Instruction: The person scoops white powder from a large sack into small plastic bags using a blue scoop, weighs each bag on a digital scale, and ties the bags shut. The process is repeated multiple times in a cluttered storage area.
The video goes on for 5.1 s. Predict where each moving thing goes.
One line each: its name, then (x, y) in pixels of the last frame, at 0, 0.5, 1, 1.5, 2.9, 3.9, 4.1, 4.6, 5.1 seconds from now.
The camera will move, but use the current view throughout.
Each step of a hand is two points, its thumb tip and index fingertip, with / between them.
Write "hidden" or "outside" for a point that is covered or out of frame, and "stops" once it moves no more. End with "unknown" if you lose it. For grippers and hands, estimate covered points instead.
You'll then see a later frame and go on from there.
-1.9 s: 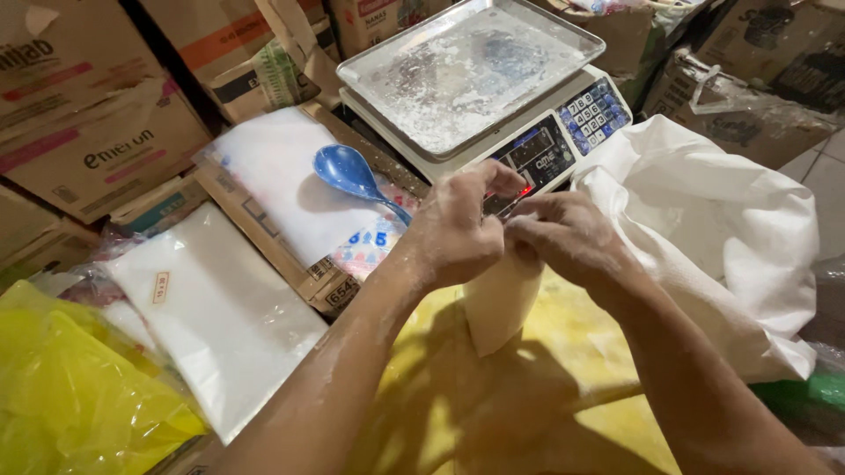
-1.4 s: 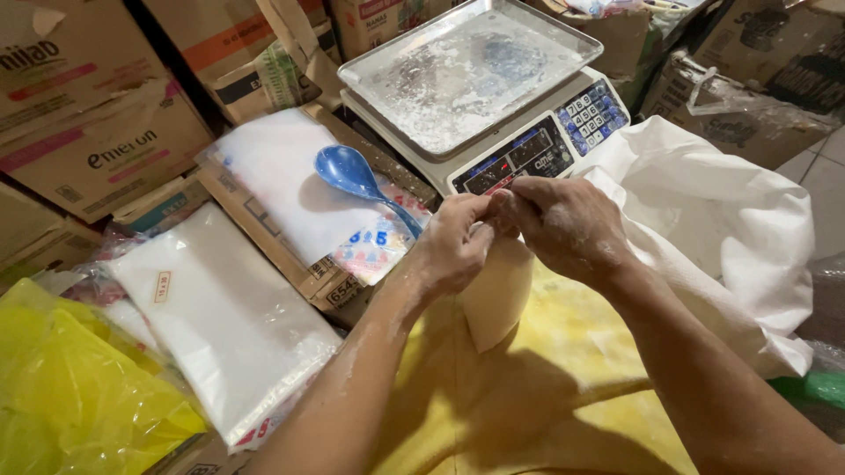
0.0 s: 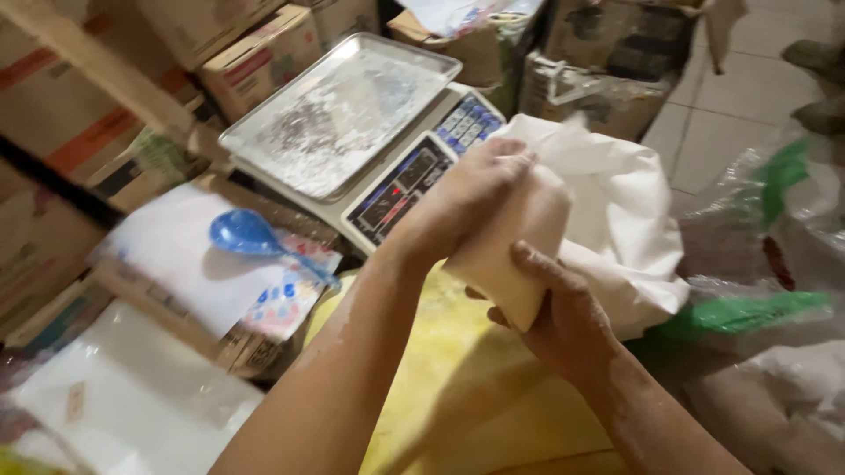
knotted plastic bag of white powder: (515, 237) outside outside outside hidden hidden hidden hidden hidden
small clear plastic bag: hidden hidden hidden hidden hidden hidden hidden (255, 320) (290, 286)
left hand: (524, 156)/(530, 149) outside outside (813, 357)/(807, 330) (600, 237)/(597, 213) (251, 294)/(222, 270) (227, 293)/(221, 287) (248, 290)/(242, 298) (307, 268)/(281, 282)
right hand: (525, 255)/(498, 251) (800, 318)/outside outside outside (619, 217)/(635, 201) (323, 255)/(331, 235) (286, 277)/(292, 261) (247, 298)/(263, 307) (316, 291)/(321, 294)

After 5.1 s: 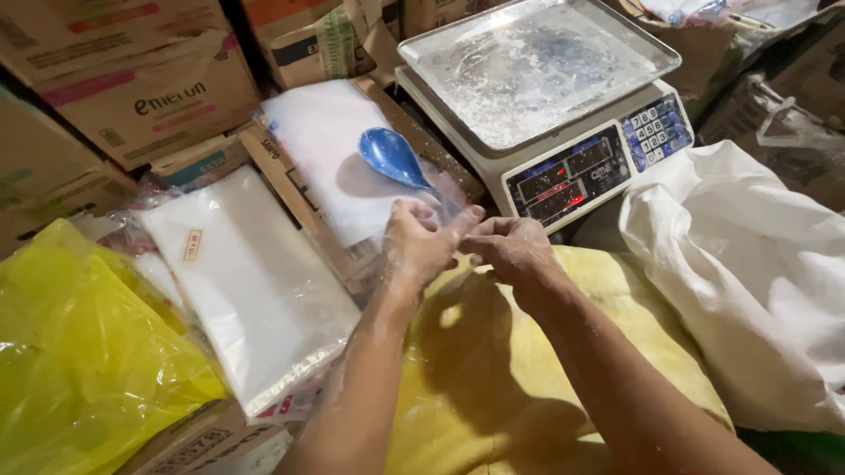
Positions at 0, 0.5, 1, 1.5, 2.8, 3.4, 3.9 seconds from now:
small clear plastic bag: (442, 224) (494, 204) (562, 199) (655, 199) (584, 183) (577, 187) (587, 188)
left hand: (472, 215)/(434, 217) (476, 192)/(486, 189) (524, 149)/(541, 165) (635, 192)/(652, 190) (655, 191)/(655, 162) stops
right hand: (463, 240)/(465, 244) (522, 210)/(538, 220) (615, 183)/(588, 179) (647, 229)/(649, 204) (661, 267)/(700, 263) (697, 248)/(719, 227) (685, 248)/(711, 218)

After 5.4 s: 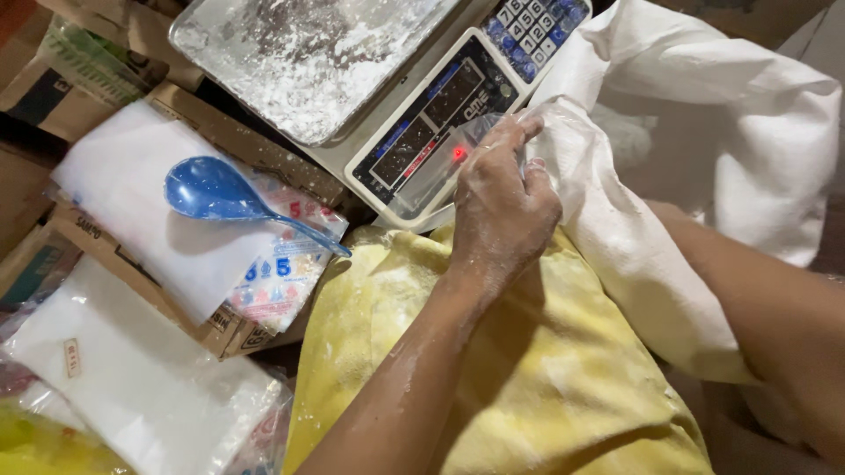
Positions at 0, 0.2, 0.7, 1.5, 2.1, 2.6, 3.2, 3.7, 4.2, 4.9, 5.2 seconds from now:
small clear plastic bag: (456, 158) (452, 162) (445, 179) (447, 207) (587, 141) (682, 138) (727, 159) (758, 182) (745, 195) (759, 195) (753, 198)
translucent plastic powder container: hidden hidden hidden (665, 181) (781, 97) outside outside outside outside outside outside
left hand: (533, 161)/(535, 119) (537, 164)/(538, 121) (507, 196)/(521, 135) (555, 224)/(549, 135) (632, 104)/(619, 108) (724, 94)/(723, 109) (811, 80)/outside outside (822, 101)/outside (819, 108)/outside (809, 105)/outside
right hand: (625, 205)/(615, 180) (627, 211)/(613, 191) (663, 229)/(634, 218) (727, 176)/(726, 145) outside outside outside outside outside outside outside

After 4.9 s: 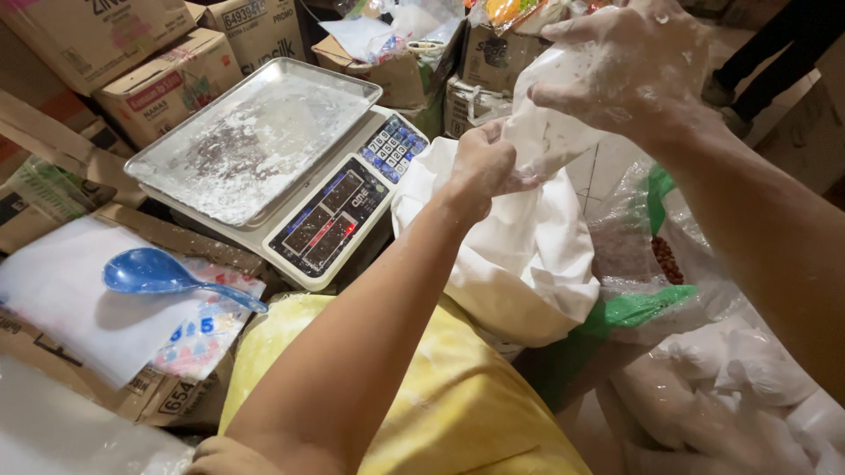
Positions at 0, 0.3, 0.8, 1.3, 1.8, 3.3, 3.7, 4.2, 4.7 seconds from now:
small clear plastic bag: (508, 205) (506, 207) (466, 185) (426, 130) (258, 73) (218, 138) stops
blue plastic scoop: (158, 274) (158, 274) (158, 274) (158, 274) (158, 274) (158, 274) (97, 297) outside outside
translucent plastic powder container: (561, 108) (560, 95) (561, 152) hidden hidden hidden hidden hidden hidden
left hand: (509, 157)/(528, 120) (504, 156)/(517, 116) (456, 132)/(471, 98) (392, 46)/outside outside (136, 184)/(158, 179) (82, 206)/(106, 200) outside (104, 98)/(123, 99)
right hand: (533, 100)/(557, 34) (536, 89)/(565, 23) (540, 156)/(579, 109) (440, 201)/(457, 151) (274, 148)/(279, 122) (234, 234)/(231, 227) (224, 309)/(230, 290) (172, 155)/(180, 153) outside

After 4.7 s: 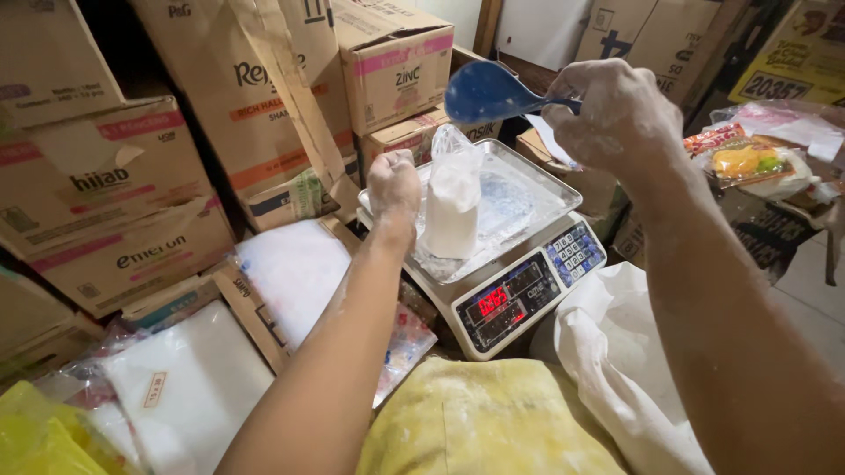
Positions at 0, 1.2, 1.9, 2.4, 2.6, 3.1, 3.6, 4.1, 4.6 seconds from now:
blue plastic scoop: (495, 95) (498, 150) (497, 150) (494, 147) (495, 148) (499, 154) (572, 186) (699, 358) (828, 313)
left hand: (404, 155)/(409, 157) (417, 135)/(466, 149) (404, 142)/(423, 149) (404, 145)/(419, 155) (401, 145)/(419, 155) (401, 153)/(416, 162) (527, 155)/(528, 150) (660, 337)/(660, 321) (636, 313)/(640, 325)
right hand: (549, 115)/(552, 103) (557, 152)/(561, 164) (563, 156)/(561, 165) (537, 157)/(545, 154) (537, 156)/(546, 154) (558, 162)/(559, 165) (627, 206)/(624, 213) (734, 416)/(724, 398) (780, 406)/(781, 384)

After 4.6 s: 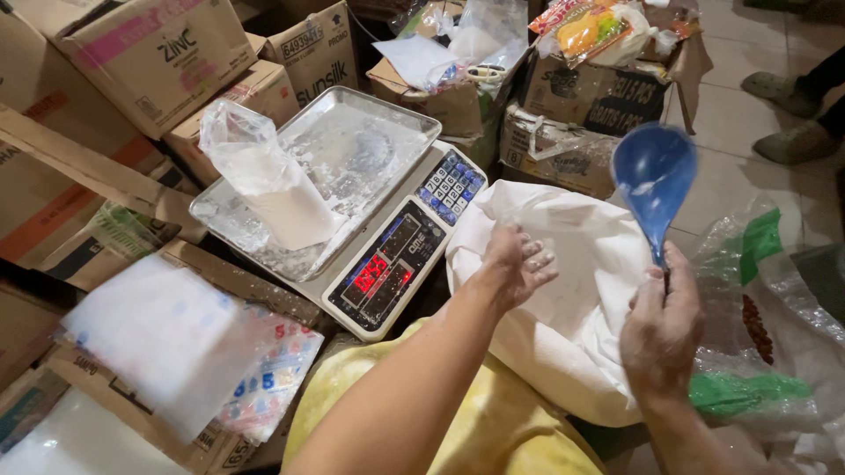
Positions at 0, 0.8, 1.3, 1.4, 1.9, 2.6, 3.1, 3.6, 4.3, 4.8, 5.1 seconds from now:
small clear plastic bag: (271, 182) (271, 182) (271, 182) (271, 182) (271, 182) (279, 188) (270, 174) (260, 174) (266, 182) (295, 188) (291, 205)
blue plastic scoop: (655, 185) (554, 316) (349, 285) (256, 329) (255, 357) stops
left hand: (519, 226)/(531, 232) (543, 255)/(547, 251) (391, 198)/(366, 165) (323, 204)/(291, 168) (153, 192)/(123, 183) (240, 134)/(244, 140) (226, 99)/(232, 103) (189, 91)/(161, 82) (240, 92)/(245, 90) (297, 179)/(286, 137) (282, 158)/(281, 152)
right hand: (647, 280)/(647, 255) (596, 316)/(593, 308) (421, 310)/(418, 314) (342, 345)/(352, 346) (280, 257)/(270, 250) (285, 137)/(292, 139) (278, 95)/(289, 86) (288, 67)/(265, 60) (246, 156)/(258, 140) (263, 132)/(259, 124) (233, 135)/(250, 141)

